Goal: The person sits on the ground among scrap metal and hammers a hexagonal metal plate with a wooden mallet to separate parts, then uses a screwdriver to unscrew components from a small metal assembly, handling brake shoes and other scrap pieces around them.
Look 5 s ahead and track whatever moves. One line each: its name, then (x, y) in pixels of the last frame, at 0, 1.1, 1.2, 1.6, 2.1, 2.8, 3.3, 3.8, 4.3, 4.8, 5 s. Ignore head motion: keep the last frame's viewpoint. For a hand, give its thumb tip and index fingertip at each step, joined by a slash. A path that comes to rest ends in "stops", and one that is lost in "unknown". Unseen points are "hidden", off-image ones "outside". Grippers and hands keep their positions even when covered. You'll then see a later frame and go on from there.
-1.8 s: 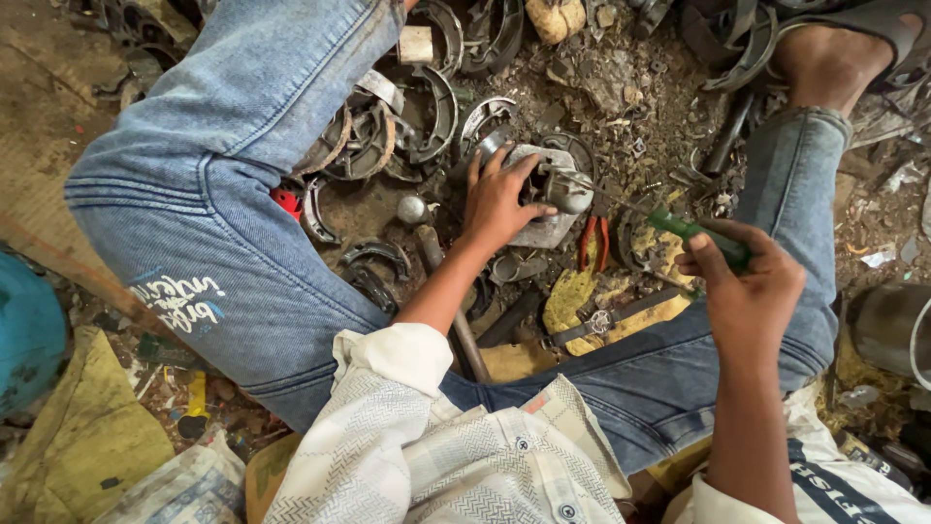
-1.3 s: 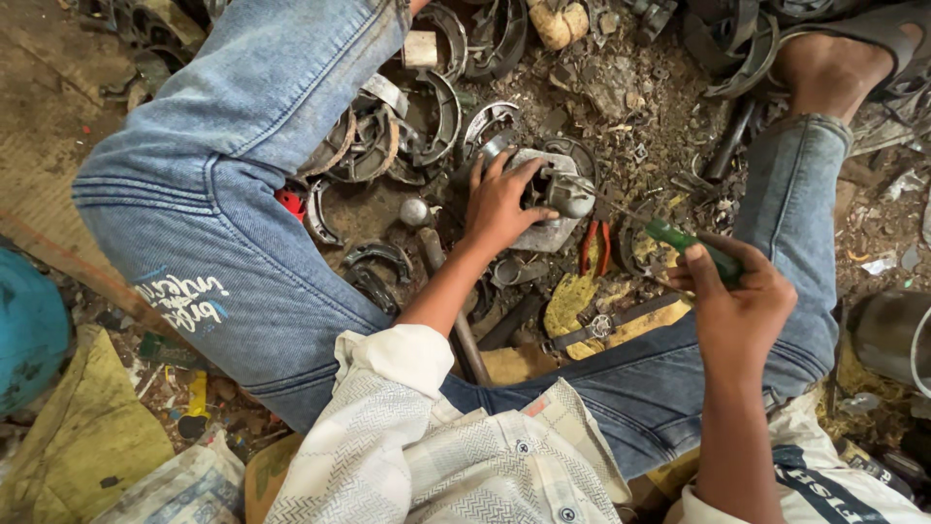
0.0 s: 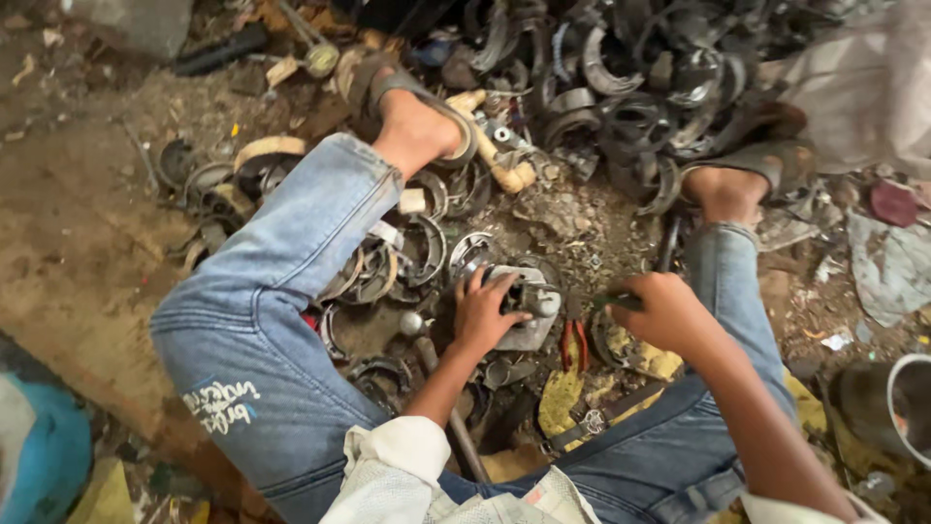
green-handled screwdriver: (599, 301) (560, 287) (564, 285) (568, 286) (569, 286) (570, 287) (564, 283) (599, 265) (600, 280) (595, 267) (599, 277)
left hand: (530, 318)/(517, 271) (503, 315)/(491, 275) (504, 314)/(492, 274) (506, 317)/(493, 275) (535, 310)/(541, 276) (549, 293)/(562, 281) (533, 287)/(552, 279) (536, 279)/(552, 271) (527, 279)/(558, 278) (542, 289)/(554, 272) (541, 288)/(558, 276)
right hand: (609, 310)/(609, 292) (593, 311)/(592, 298) (587, 308)/(590, 299) (576, 304)/(597, 292) (585, 300)/(590, 303) (573, 292)/(601, 290) (575, 282)/(596, 278) (613, 282)/(635, 263) (616, 279)/(642, 296) (609, 280)/(639, 264) (613, 292)/(635, 274)

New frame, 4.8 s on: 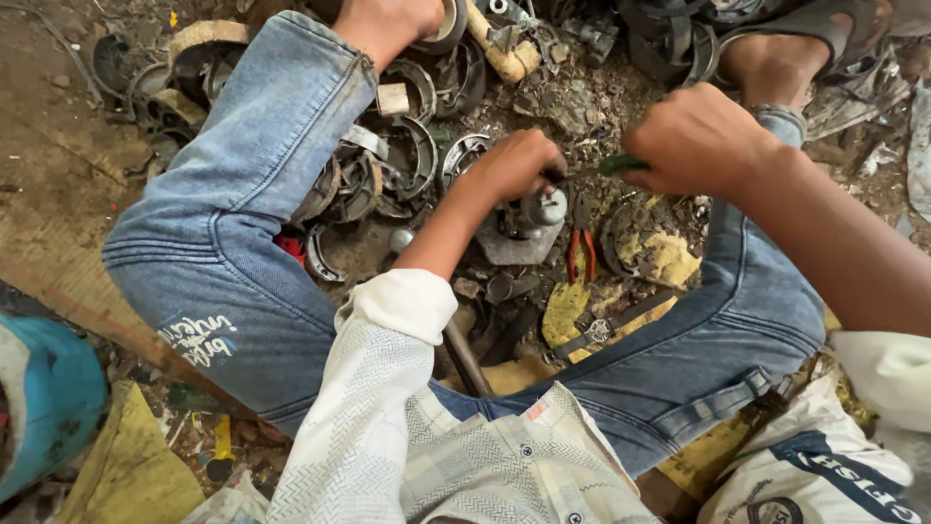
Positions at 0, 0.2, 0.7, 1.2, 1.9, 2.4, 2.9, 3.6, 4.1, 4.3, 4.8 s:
green-handled screwdriver: (608, 166) (613, 177) (610, 167) (611, 169) (602, 170) (610, 179) (618, 188) (603, 169) (608, 176) (603, 157) (603, 174)
right hand: (623, 180)/(661, 160) (627, 195)/(655, 172) (633, 181)/(656, 156) (632, 151)/(663, 145) (634, 162)/(656, 140) (629, 165)/(662, 157) (647, 173)/(685, 168) (638, 176)/(663, 150) (634, 193)/(639, 148) (644, 161)/(667, 140) (648, 175)/(662, 133)

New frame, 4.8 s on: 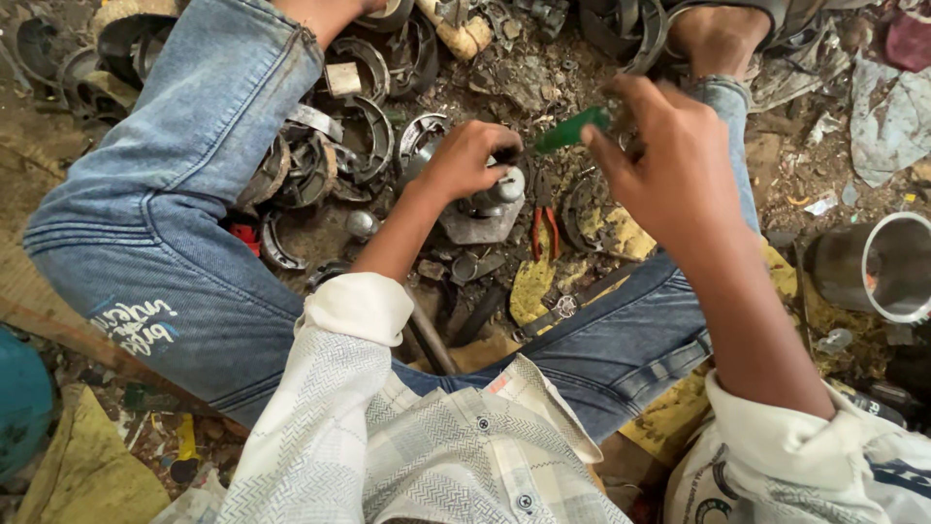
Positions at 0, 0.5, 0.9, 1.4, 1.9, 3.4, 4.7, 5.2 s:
green-handled screwdriver: (550, 140) (348, 87) (317, 130) (313, 123) (322, 110) (374, 92) (476, 124) (482, 135)
round metal carburetor bowl: (506, 185) (506, 185) (501, 187) (512, 186) (517, 184) (530, 175) (510, 197) (510, 207)
left hand: (506, 170)/(515, 148) (447, 137)/(435, 126) (407, 140)/(398, 133) (411, 135)/(400, 128) (413, 124)/(401, 120) (435, 119)/(424, 115) (514, 246)/(520, 155) (516, 253)/(524, 169)
right hand: (593, 138)/(605, 95) (516, 161)/(521, 147) (502, 168)/(505, 162) (513, 169)/(513, 163) (528, 160)/(530, 160) (533, 167)/(545, 153) (553, 197)/(553, 191) (549, 213)/(552, 204)

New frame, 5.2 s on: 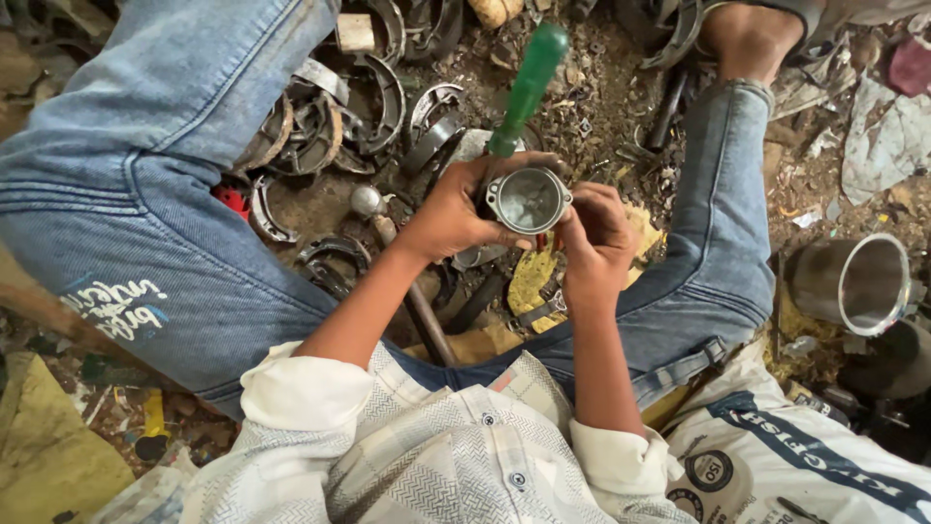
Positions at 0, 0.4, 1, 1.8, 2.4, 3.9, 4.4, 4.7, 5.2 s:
green-handled screwdriver: (512, 122) (488, 120) (474, 135) (451, 145) (442, 133) (674, 290) (591, 321) (528, 346) (511, 322)
round metal carburetor bowl: (528, 201) (525, 200) (520, 198) (504, 176) (497, 174) (509, 187) (473, 169) (458, 176) (443, 175)
left hand: (535, 251)/(551, 165) (528, 250)/(544, 163) (516, 233)/(535, 161) (482, 166)/(496, 154) (514, 194)/(510, 161) (481, 171)/(499, 152) (505, 187)/(475, 147) (491, 194)/(470, 167) (475, 176)/(449, 159)
right hand: (564, 209)/(569, 201) (559, 212)/(568, 206) (559, 207)/(565, 198) (514, 211)/(520, 205) (548, 188)/(571, 155) (751, 332)/(788, 322) (616, 361)/(638, 345) (543, 394)/(557, 338) (527, 371)/(524, 320)

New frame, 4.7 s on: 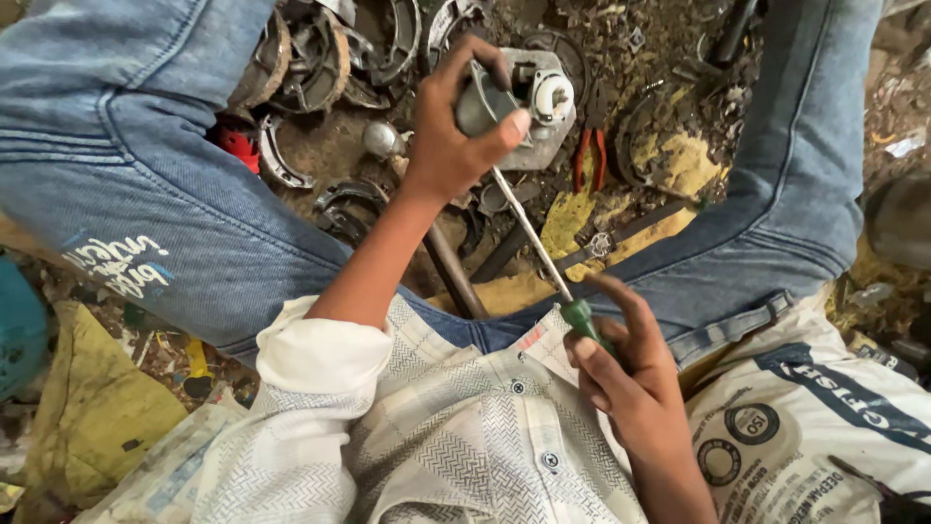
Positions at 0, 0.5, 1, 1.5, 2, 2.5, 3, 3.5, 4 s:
green-handled screwdriver: (564, 297) (544, 271) (568, 247) (557, 227) (521, 194) (524, 216) (478, 216) (474, 210) (493, 212)
round metal carburetor bowl: (486, 102) (465, 101) (467, 107) (517, 206) (509, 164) (503, 188) hidden hidden hidden
left hand: (525, 122)/(501, 90) (506, 101)/(476, 82) (506, 118)/(476, 99) (559, 173)/(565, 194) (499, 94)/(506, 150) (517, 103)/(547, 128) (423, 66)/(448, 125) (435, 78)/(460, 132) (439, 96)/(469, 144)
right hand: (580, 348)/(597, 288) (563, 325)/(560, 269) (607, 295)/(581, 247) (597, 267)/(575, 258) (535, 245)/(550, 230) (558, 253)/(533, 273) (495, 265)/(493, 288) (656, 195)/(670, 178) (513, 294)/(537, 245)

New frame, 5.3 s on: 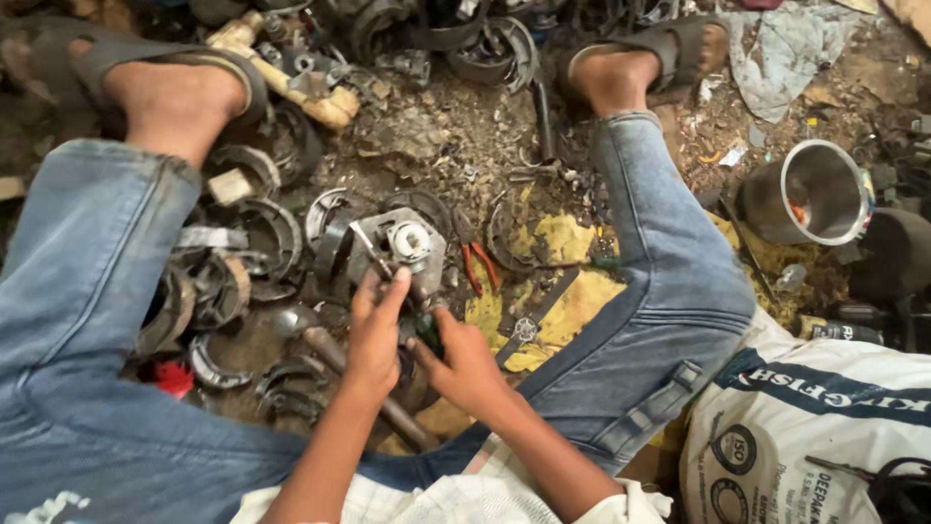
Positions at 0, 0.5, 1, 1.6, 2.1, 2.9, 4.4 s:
green-handled screwdriver: (412, 303) (473, 289) (536, 275) (536, 275) (536, 275) (526, 302) (468, 388)
round metal carburetor bowl: hidden hidden (481, 370) (481, 370) (481, 370) hidden (400, 299)
left hand: (403, 276)/(404, 265) (247, 375)/(231, 359) outside outside outside (499, 375)/(510, 354) (333, 299)/(401, 276)
right hand: (412, 345)/(424, 317) (648, 328)/(671, 308) (655, 358)/(649, 370) (677, 400)/(673, 409) (706, 430)/(702, 436) (517, 291)/(542, 292) (517, 435)/(499, 380)

